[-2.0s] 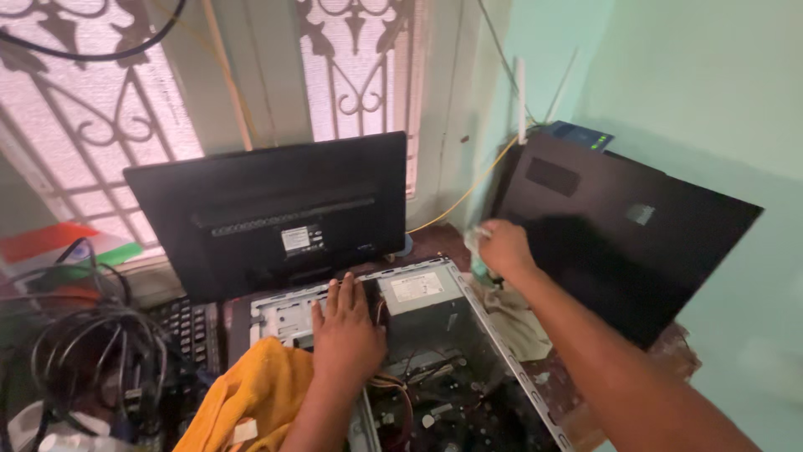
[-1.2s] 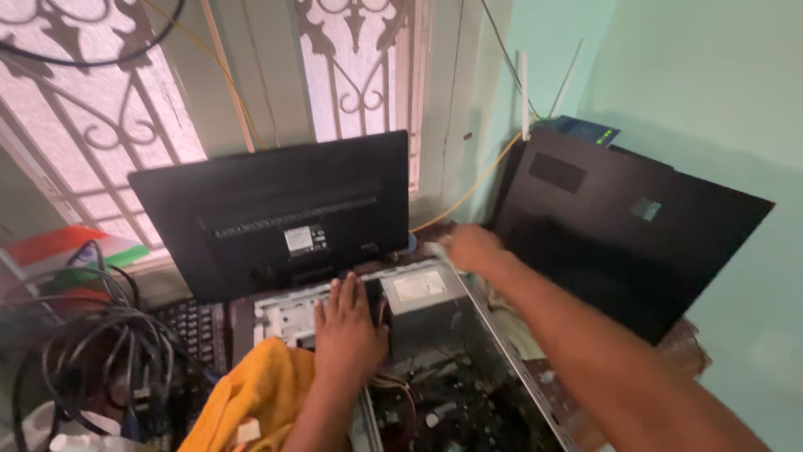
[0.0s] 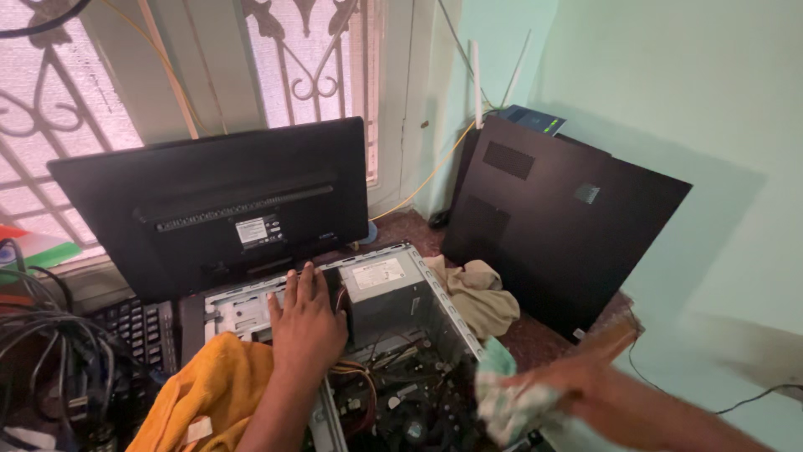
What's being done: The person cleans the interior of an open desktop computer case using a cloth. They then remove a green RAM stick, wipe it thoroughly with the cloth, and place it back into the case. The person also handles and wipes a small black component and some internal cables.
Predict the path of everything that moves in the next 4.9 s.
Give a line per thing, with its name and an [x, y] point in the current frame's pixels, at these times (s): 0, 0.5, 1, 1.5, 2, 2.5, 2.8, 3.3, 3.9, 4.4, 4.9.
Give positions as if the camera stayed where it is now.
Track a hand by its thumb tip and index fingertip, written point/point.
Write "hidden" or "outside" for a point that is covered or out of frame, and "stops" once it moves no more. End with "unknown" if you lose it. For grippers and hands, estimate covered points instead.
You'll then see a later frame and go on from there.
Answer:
green patterned cloth: [508, 395] [476, 379] [454, 367] [438, 359] [436, 354] [432, 360] [432, 362] [429, 371] [399, 362] [412, 296] [451, 354]
right hand: [544, 418]/[509, 416] [446, 357]/[449, 350] [407, 339]/[413, 334] [432, 346]/[438, 344] [446, 346]/[440, 341] [430, 339]/[431, 336] [426, 341]/[429, 339] [426, 353]/[420, 348] [404, 362]/[388, 345] [411, 282]/[393, 282] [435, 336]/[438, 332]

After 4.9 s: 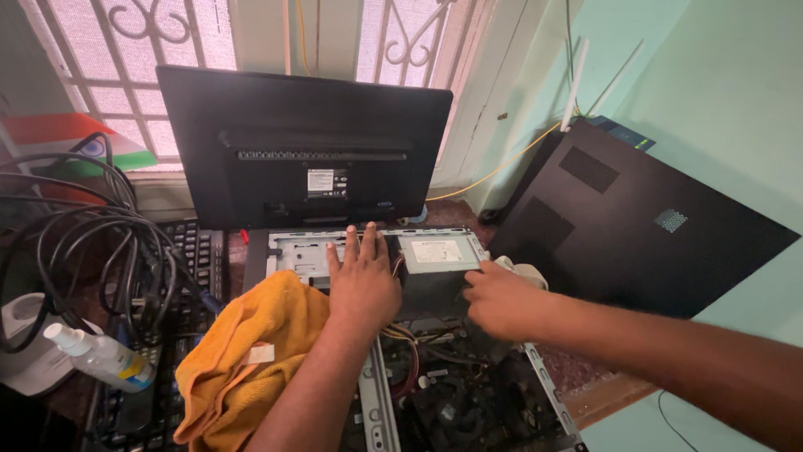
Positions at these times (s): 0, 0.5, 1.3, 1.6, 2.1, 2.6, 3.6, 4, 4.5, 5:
green patterned cloth: [499, 345] [492, 344] hidden hidden [508, 277] [496, 276] [454, 356] [453, 366] [456, 350] [432, 363]
left hand: [390, 277]/[375, 232] [392, 276]/[375, 232] [390, 268]/[374, 232] [387, 275]/[375, 233] [387, 278]/[374, 232] [386, 272]/[372, 232] [394, 280]/[377, 232] [393, 277]/[376, 231] [394, 278]/[377, 231] [400, 284]/[391, 235]
right hand: [487, 324]/[489, 320] [484, 321]/[487, 317] [484, 323]/[490, 321] [481, 320]/[487, 317] [483, 333]/[487, 327] [476, 334]/[482, 329] [436, 348]/[433, 344] [445, 358]/[442, 354] [464, 340]/[455, 331] [415, 348]/[412, 348]

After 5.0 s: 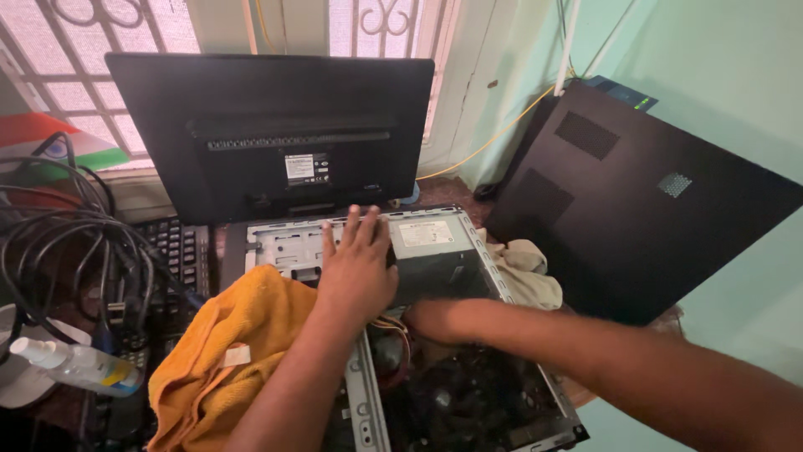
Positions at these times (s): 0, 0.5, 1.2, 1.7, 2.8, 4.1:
green patterned cloth: [433, 348] [391, 349] [388, 354] [386, 355] [446, 338] [427, 353]
left hand: [391, 270]/[379, 220] [422, 275]/[440, 242] [395, 267]/[423, 246] [398, 255]/[399, 223] stops
right hand: [415, 334]/[412, 334] [407, 339]/[392, 320] [400, 344]/[387, 333] [415, 343]/[413, 340] [448, 318]/[441, 313] [398, 334]/[388, 325]

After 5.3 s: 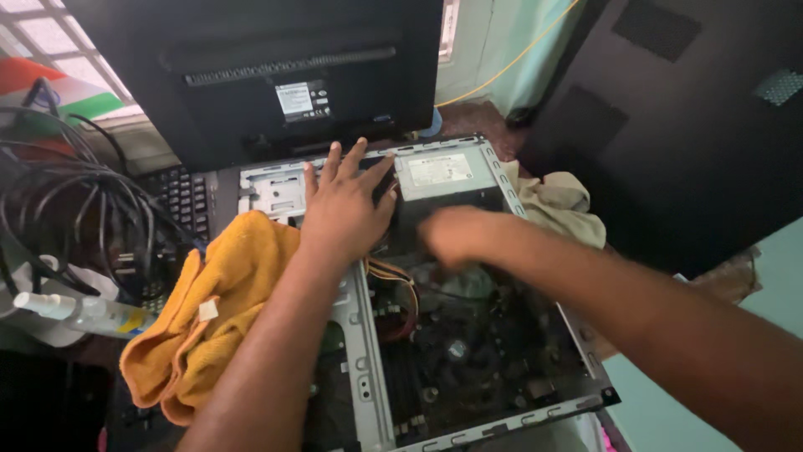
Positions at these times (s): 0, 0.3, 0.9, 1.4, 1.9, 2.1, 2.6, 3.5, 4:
green patterned cloth: [462, 279] [455, 299] [450, 306] [445, 279] [447, 282] [444, 281] [447, 263] [445, 273] [445, 273]
left hand: [392, 198]/[389, 157] [391, 199]/[388, 159] [391, 200]/[390, 161] [394, 197]/[392, 158] [395, 196]/[394, 158] [396, 198]/[397, 158] [394, 200]/[395, 162] [385, 197]/[382, 167] [383, 202]/[383, 175]
right hand: [442, 284]/[433, 258] [411, 297]/[384, 276] [399, 283]/[384, 278] [391, 298]/[389, 287] [394, 288]/[393, 287] [387, 282]/[386, 281] [387, 284]/[387, 282] [425, 395]/[422, 389] [414, 411]/[402, 410]

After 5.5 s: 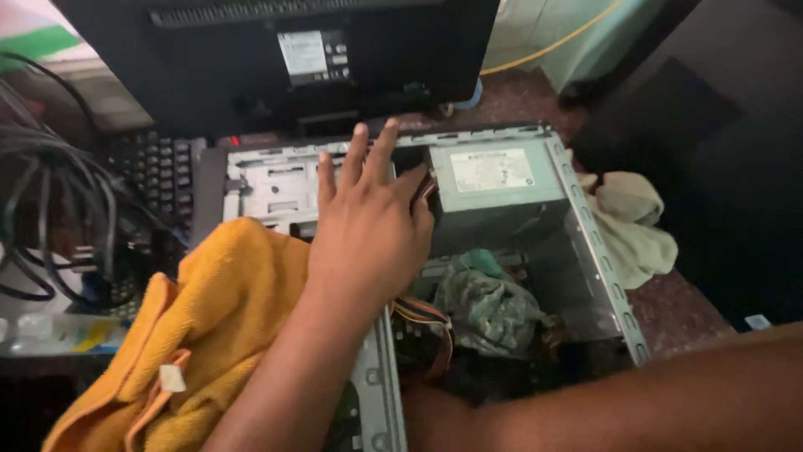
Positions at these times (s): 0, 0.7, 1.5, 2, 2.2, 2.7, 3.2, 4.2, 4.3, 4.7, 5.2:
right hand: outside/[390, 451] outside outside outside outside outside outside outside outside outside outside

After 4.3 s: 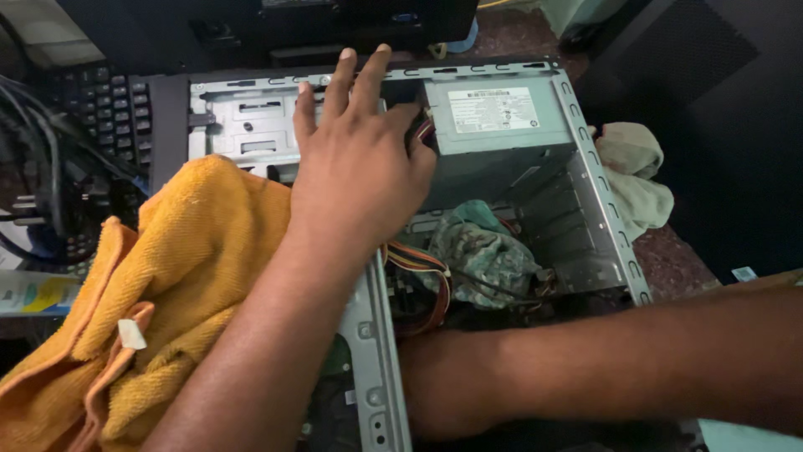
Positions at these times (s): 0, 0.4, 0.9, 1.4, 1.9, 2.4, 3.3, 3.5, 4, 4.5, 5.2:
green patterned cloth: [482, 255] [482, 255] [482, 255] [482, 255] [482, 255] [482, 255] [482, 255] [468, 261] [510, 80] [341, 17] [404, 43]
green RAM stick: hidden hidden hidden hidden hidden hidden [438, 50] [392, 44] [357, 83] [374, 140] [386, 136]
left hand: [418, 142]/[412, 110] [418, 143]/[408, 118] [418, 147]/[412, 116] [420, 148]/[413, 112] [419, 140]/[413, 115] [419, 146]/[408, 115] [392, 32]/[408, 44] outside/[376, 13] [341, 26]/[377, 20] [346, 85]/[363, 42] [394, 54]/[402, 45]
right hand: [415, 424]/[406, 418] [421, 422]/[406, 420] [406, 432]/[399, 423] [408, 426]/[396, 420] [434, 427]/[432, 420] [483, 438]/[460, 419] [494, 170]/[483, 147] [511, 299]/[450, 250] [608, 38]/outside [397, 110]/[395, 75] [428, 36]/[429, 31]

